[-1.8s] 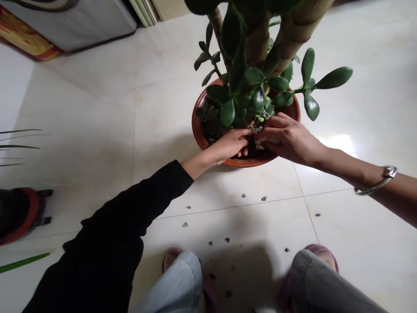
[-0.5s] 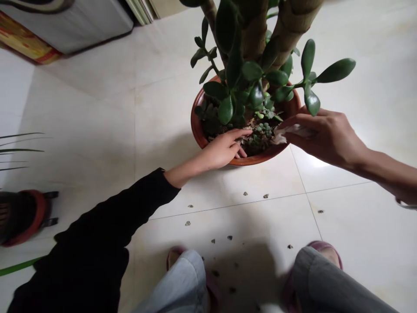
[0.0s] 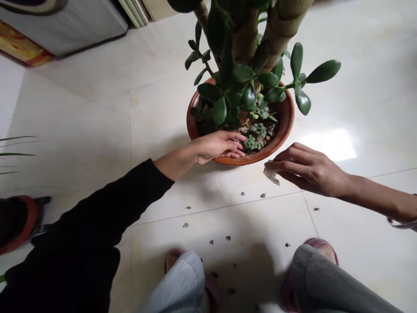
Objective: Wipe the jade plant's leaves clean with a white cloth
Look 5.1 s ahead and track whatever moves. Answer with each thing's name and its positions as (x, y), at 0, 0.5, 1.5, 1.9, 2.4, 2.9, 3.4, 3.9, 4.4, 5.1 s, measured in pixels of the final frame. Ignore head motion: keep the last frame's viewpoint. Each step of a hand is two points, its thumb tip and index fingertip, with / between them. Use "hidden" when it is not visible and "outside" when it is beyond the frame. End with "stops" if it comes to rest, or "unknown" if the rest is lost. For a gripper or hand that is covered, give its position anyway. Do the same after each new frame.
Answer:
white cloth: (272, 171) (243, 151) (237, 148) (238, 149) (264, 163) (252, 152) (253, 151) (254, 151) (287, 180) (294, 151)
left hand: (241, 148)/(248, 141) (240, 149)/(250, 143) (236, 150)/(252, 137) (237, 150)/(251, 138) (242, 151)/(250, 141) (237, 152)/(250, 137) (238, 152)/(251, 138) (238, 152)/(251, 139) (244, 152)/(244, 146) (266, 159)/(276, 158)
right hand: (279, 172)/(266, 170) (248, 145)/(242, 145) (243, 140)/(241, 142) (246, 141)/(242, 141) (272, 161)/(264, 158) (256, 145)/(255, 148) (257, 144)/(256, 148) (262, 149)/(259, 152) (290, 178)/(293, 181) (289, 152)/(279, 137)

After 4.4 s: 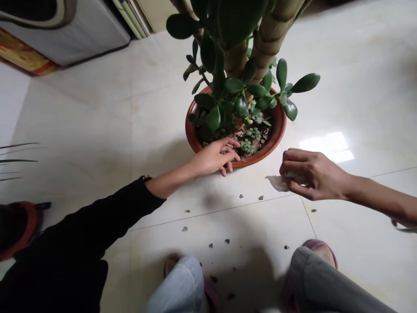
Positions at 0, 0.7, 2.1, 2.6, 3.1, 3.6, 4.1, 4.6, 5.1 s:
white cloth: (280, 182) (287, 154) (202, 185) (213, 150) (205, 132) (206, 131) (204, 144) (203, 138) (206, 137)
jade plant in a reddish-brown pot: (236, 113) (235, 114) (216, 116) (211, 115) stops
left hand: (239, 156)/(240, 150) (260, 162)/(270, 161) (196, 143)/(198, 152) (193, 128)/(199, 120) (192, 121)/(204, 109) (193, 120)/(204, 108) (194, 121)/(198, 111) (194, 120)/(194, 118) (197, 124)/(205, 105)
right hand: (283, 179)/(286, 183) (283, 155)/(272, 141) (210, 194)/(213, 190) (212, 159)/(210, 147) (210, 155)/(196, 118) (208, 154)/(198, 117) (215, 164)/(196, 132) (216, 162)/(193, 126) (212, 156)/(194, 121)

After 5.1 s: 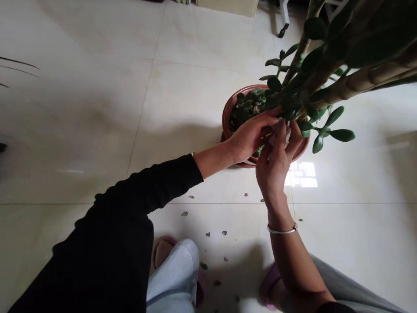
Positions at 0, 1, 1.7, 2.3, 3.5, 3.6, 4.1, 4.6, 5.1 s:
white cloth: (279, 132) (279, 132) (277, 132) (275, 148) (257, 130) (258, 136) (264, 130) (262, 122) (270, 145)
left hand: (279, 119)/(296, 107) (280, 126)/(293, 101) (277, 126)/(289, 106) (269, 128)/(279, 110) (254, 130)/(271, 102) (254, 129)/(270, 99) (254, 130)/(272, 100) (253, 126)/(271, 99) (252, 129)/(266, 103)
right hand: (271, 149)/(280, 116) (272, 150)/(280, 117) (269, 151)/(272, 116) (274, 158)/(276, 130) (257, 145)/(242, 117) (260, 151)/(248, 124) (257, 142)/(267, 113) (261, 131)/(269, 107) (268, 157)/(276, 142)

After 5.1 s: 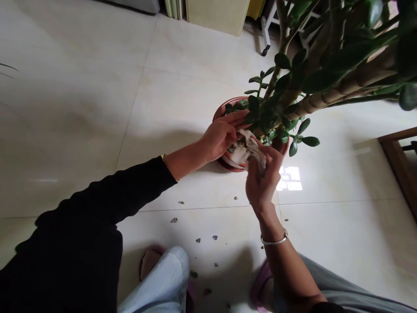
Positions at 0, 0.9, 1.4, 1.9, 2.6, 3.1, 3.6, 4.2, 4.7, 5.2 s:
white cloth: (253, 150) (302, 144) (343, 145) (298, 147) (321, 149) (300, 145) (291, 167) (309, 134) (330, 124) (303, 156)
left hand: (238, 136)/(249, 114) (295, 137)/(295, 136) (296, 139)/(301, 129) (295, 137)/(301, 131) (295, 137)/(302, 129) (295, 133)/(304, 133) (293, 130)/(310, 139) (297, 133)/(296, 132) (300, 133)/(293, 130) unknown
right hand: (252, 161)/(258, 147) (306, 151)/(302, 136) (336, 146)/(349, 135) (300, 150)/(298, 145) (313, 156)/(309, 158) (300, 152)/(307, 137) (297, 175)/(296, 167) (305, 135)/(304, 127) (320, 124)/(322, 116) (306, 161)/(309, 152)

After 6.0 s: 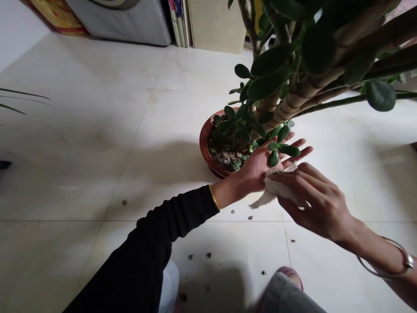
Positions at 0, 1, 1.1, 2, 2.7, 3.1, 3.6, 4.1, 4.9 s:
white cloth: (279, 188) (265, 187) (262, 189) (253, 184) (238, 160) (236, 158) (236, 159) (243, 154) (239, 151)
jade plant in a reddish-brown pot: (242, 133) (243, 137) (241, 138) (229, 132) stops
left hand: (285, 140)/(300, 139) (245, 183)/(252, 175) (238, 181)/(244, 174) (229, 168)/(233, 162) (231, 148)/(242, 144) (233, 146)/(240, 145) unknown
right hand: (282, 192)/(268, 176) (265, 188)/(261, 167) (262, 190)/(257, 167) (254, 188)/(249, 177) (245, 156)/(237, 153) (245, 152)/(237, 151) (246, 159)/(235, 152) (247, 165)/(230, 157) (245, 162)/(230, 145)

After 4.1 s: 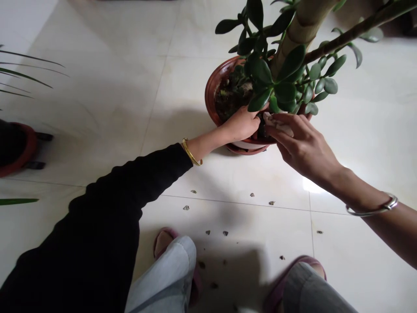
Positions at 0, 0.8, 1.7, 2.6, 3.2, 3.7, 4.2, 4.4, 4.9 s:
white cloth: (277, 125) (270, 122) (272, 125) (287, 135) (297, 140) (271, 127) (266, 125) (269, 127) (290, 133)
left hand: (268, 111)/(277, 105) (265, 115)/(275, 114) (269, 119)/(280, 111) (251, 125)/(264, 116) (252, 127)/(263, 114) (255, 127)/(271, 118) (257, 126)/(270, 111) (256, 126)/(270, 111) (261, 126)/(270, 117)
right hand: (280, 140)/(259, 128) (277, 137)/(258, 113) (282, 133)/(264, 130) (289, 137)/(283, 127) (288, 143)/(283, 135) (278, 133)/(265, 120) (269, 127)/(256, 119) (270, 130)/(255, 120) (295, 143)/(277, 132)

